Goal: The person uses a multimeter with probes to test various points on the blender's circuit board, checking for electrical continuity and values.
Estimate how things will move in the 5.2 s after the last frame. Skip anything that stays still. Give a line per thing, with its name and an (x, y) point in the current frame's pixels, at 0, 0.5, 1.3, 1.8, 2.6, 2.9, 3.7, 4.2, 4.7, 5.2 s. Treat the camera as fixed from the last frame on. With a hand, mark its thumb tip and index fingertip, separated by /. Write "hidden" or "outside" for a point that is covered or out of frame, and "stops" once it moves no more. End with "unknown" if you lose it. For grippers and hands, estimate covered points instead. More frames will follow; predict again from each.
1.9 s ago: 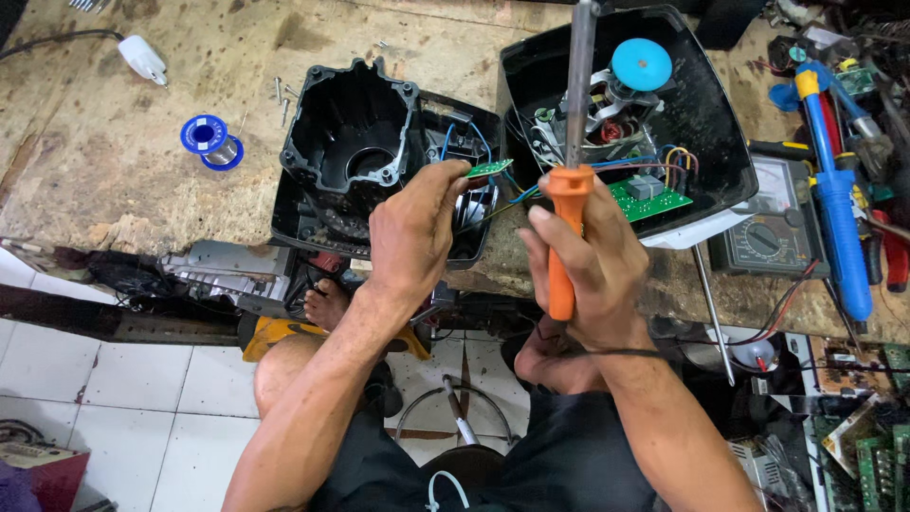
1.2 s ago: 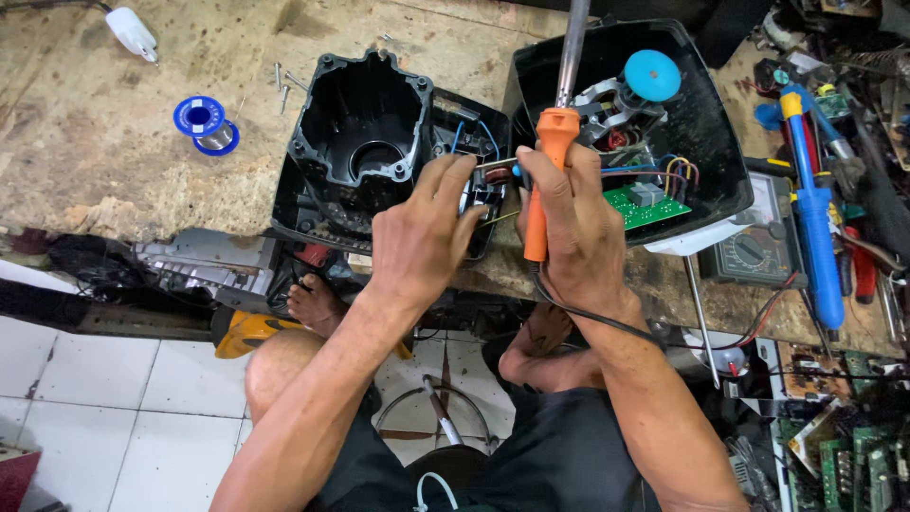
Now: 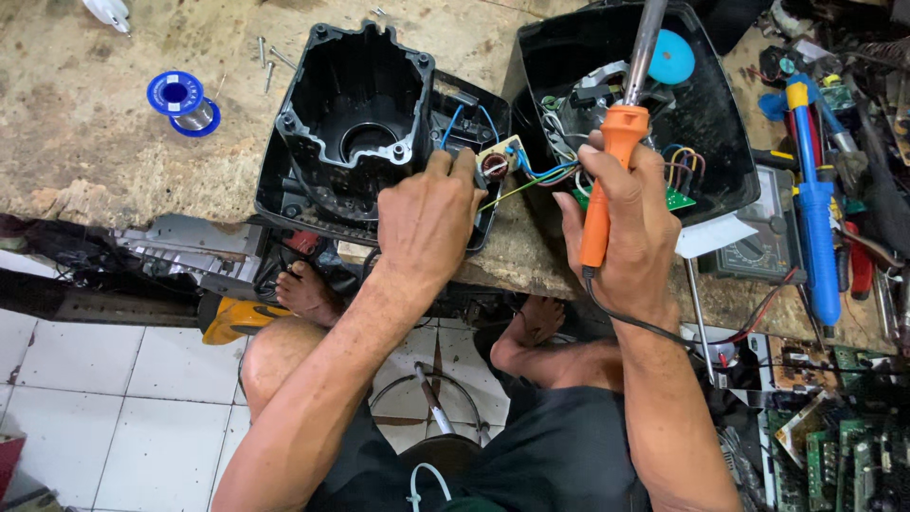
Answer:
left hand: (475, 196)/(467, 161) (484, 195)/(467, 172) (461, 224)/(459, 155) (455, 221)/(455, 150) (460, 220)/(460, 150) (464, 219)/(460, 154) (474, 197)/(465, 156) (476, 190)/(466, 154) stops

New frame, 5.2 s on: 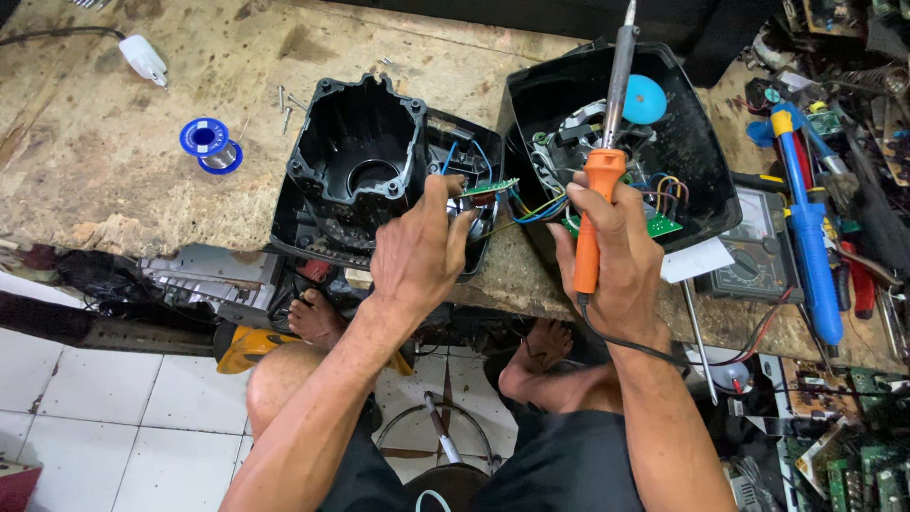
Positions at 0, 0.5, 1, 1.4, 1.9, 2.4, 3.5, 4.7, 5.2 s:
orange-handled soldering iron: (606, 169) (599, 182) (600, 193) (619, 192) (671, 201) (779, 226) outside hidden (829, 85)
small green circuit board: (486, 189) (493, 190) (496, 192) (490, 201) (489, 211) (487, 216) (473, 213) (477, 205) (478, 222)
left hand: (468, 214)/(459, 195) (470, 219)/(463, 202) (482, 215)/(469, 198) (485, 207)/(476, 167) (494, 233)/(492, 187) (501, 237)/(487, 192) (483, 236)/(470, 192) (480, 225)/(472, 180) (479, 238)/(463, 190)
right hand: (556, 223)/(571, 186) (554, 221)/(558, 195) (561, 227)/(562, 207) (576, 231)/(588, 210) (610, 238)/(640, 220) (703, 251)/(751, 246) outside unknown

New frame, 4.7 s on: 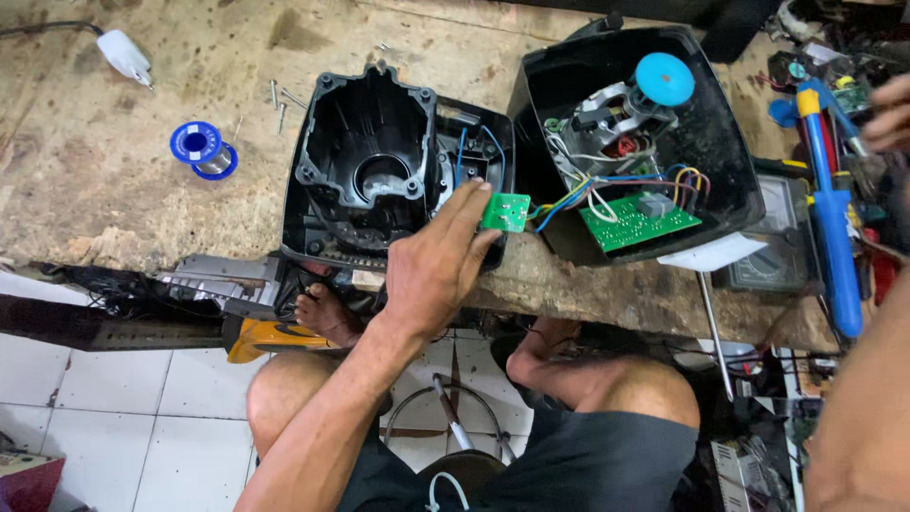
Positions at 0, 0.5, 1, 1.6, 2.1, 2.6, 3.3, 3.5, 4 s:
small green circuit board: (496, 212) (499, 231) (494, 225) (499, 239) (498, 234) (499, 227) (498, 227) (501, 237) (504, 241)
left hand: (500, 232)/(491, 186) (498, 246)/(481, 196) (474, 235)/(469, 201) (483, 246)/(467, 227) (482, 247)/(468, 219) (480, 241)/(465, 238) (481, 238)/(461, 244) (485, 244)/(467, 238) (488, 245)/(479, 221)

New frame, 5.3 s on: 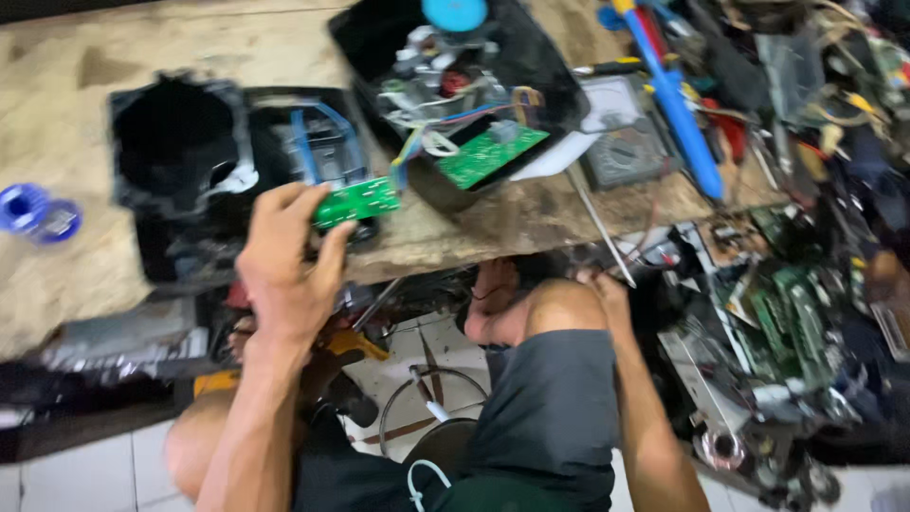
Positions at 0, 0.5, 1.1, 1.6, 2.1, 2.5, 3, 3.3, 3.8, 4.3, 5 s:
small green circuit board: (355, 202) (354, 202) (348, 206) (349, 204) (351, 201) (355, 202) (353, 175) (350, 182) (348, 188) (330, 196) (339, 199)
red multimeter probe: hidden (635, 420) (670, 377) (682, 182) (626, 184) (607, 182) (539, 140) (816, 165) (525, 267) (414, 223) (407, 227)
black multimeter probe: hidden hidden hidden hidden hidden hidden hidden hidden (368, 280) (288, 206) (336, 192)
gray analog multimeter: (617, 135) (617, 135) (617, 135) (617, 135) (617, 135) (600, 138) (595, 155) (585, 154) (585, 154) (571, 164) (600, 159)
black blender housing with motor and blue coupler: (458, 85) (458, 85) (458, 85) (458, 85) (458, 85) (458, 85) (446, 64) (454, 73) stops
left hand: (351, 222)/(326, 189) (349, 220)/(327, 186) (348, 222)/(319, 185) (345, 222)/(322, 183) (349, 218)/(329, 183) (358, 220)/(329, 181) (358, 196)/(326, 169) (354, 204)/(324, 169) (343, 210)/(322, 170) (328, 227)/(332, 209) (319, 216)/(321, 194)
right hand: (567, 277)/(568, 268) (625, 414)/(606, 419) (639, 349)/(622, 333) (666, 180)/(674, 157) (607, 182)/(622, 154) (575, 176)/(602, 143) (505, 140)/(534, 129) (860, 74)/(806, 66) (544, 242)/(448, 238) (441, 202)/(353, 102) (344, 217)/(343, 195)

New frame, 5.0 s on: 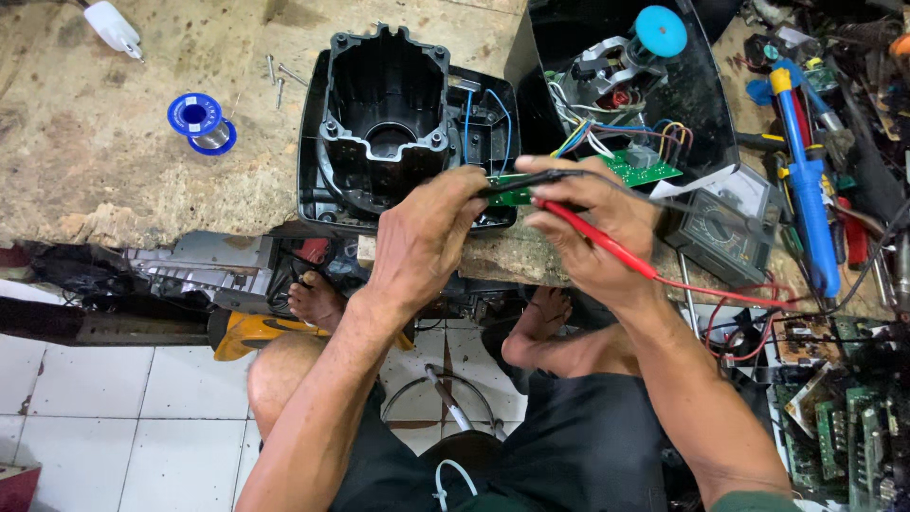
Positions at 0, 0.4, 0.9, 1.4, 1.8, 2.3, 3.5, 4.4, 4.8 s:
small green circuit board: (508, 189) (506, 187) (518, 190) (501, 192) (506, 192) (524, 202) (495, 193) (509, 197) (495, 188)
red multimeter probe: (594, 236) (572, 271) (574, 256) (517, 208) (521, 216) (539, 224) (506, 207) (544, 252) (545, 235)
black multimeter probe: (519, 182) (505, 210) (438, 224) hidden hidden hidden (744, 255) (441, 281) (429, 215)
gray analog multimeter: (728, 228) (728, 228) (728, 228) (728, 228) (722, 240) (719, 221) (731, 236) (714, 215) (714, 215)
left hand: (483, 200)/(492, 180) (469, 192)/(479, 177) (478, 199)/(475, 188) (684, 232)/(700, 224) (753, 208)/(743, 216) (741, 227)/(725, 229) (717, 246)/(724, 226) (526, 214)/(538, 179) (472, 192)/(479, 169)
right hand: (531, 209)/(540, 189) (515, 230)/(518, 220) (535, 234)/(539, 222) (567, 214)/(582, 194) (510, 261)/(497, 233) (528, 254)/(513, 230) (495, 219)/(503, 220) (525, 244)/(512, 222) (516, 220)/(521, 192)

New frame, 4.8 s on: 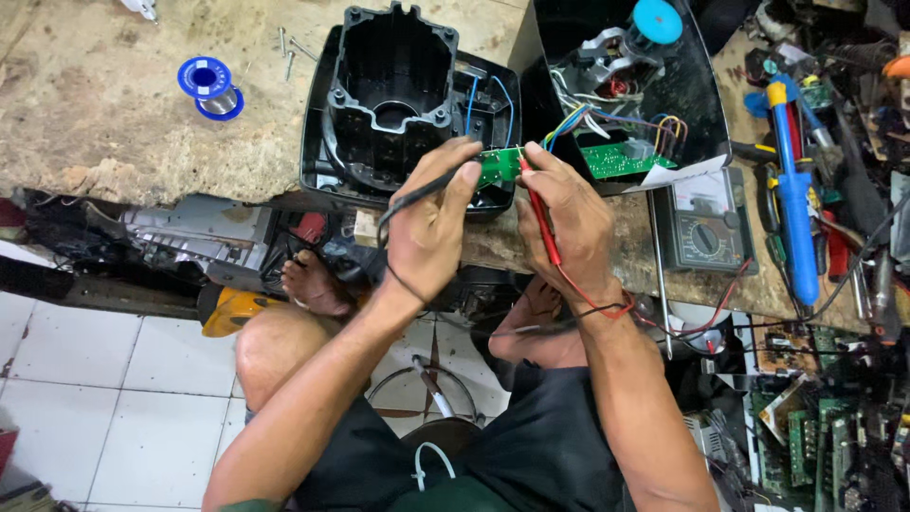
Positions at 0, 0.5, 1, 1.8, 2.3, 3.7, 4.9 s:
small green circuit board: (496, 166) (504, 163) (516, 164) (512, 166) (511, 169) (516, 168) (510, 164)
red multimeter probe: (540, 216) (536, 229) (523, 225) (540, 231) (541, 235) (544, 232) (565, 222)
black multimeter probe: (431, 188) (408, 170) (413, 184) (413, 179) (411, 181) (414, 180) (402, 177)
left hand: (474, 167)/(482, 148) (447, 154)/(469, 147) (457, 166)/(475, 152) (453, 165)/(461, 150) (457, 168)/(466, 153) (456, 167)/(469, 155) (432, 159)/(448, 151)
right hand: (514, 200)/(521, 173) (512, 212)/(518, 195) (495, 210)/(501, 189) (518, 214)/(520, 197) (515, 212)/(514, 204) (521, 211)/(517, 201) (546, 200)/(550, 189)

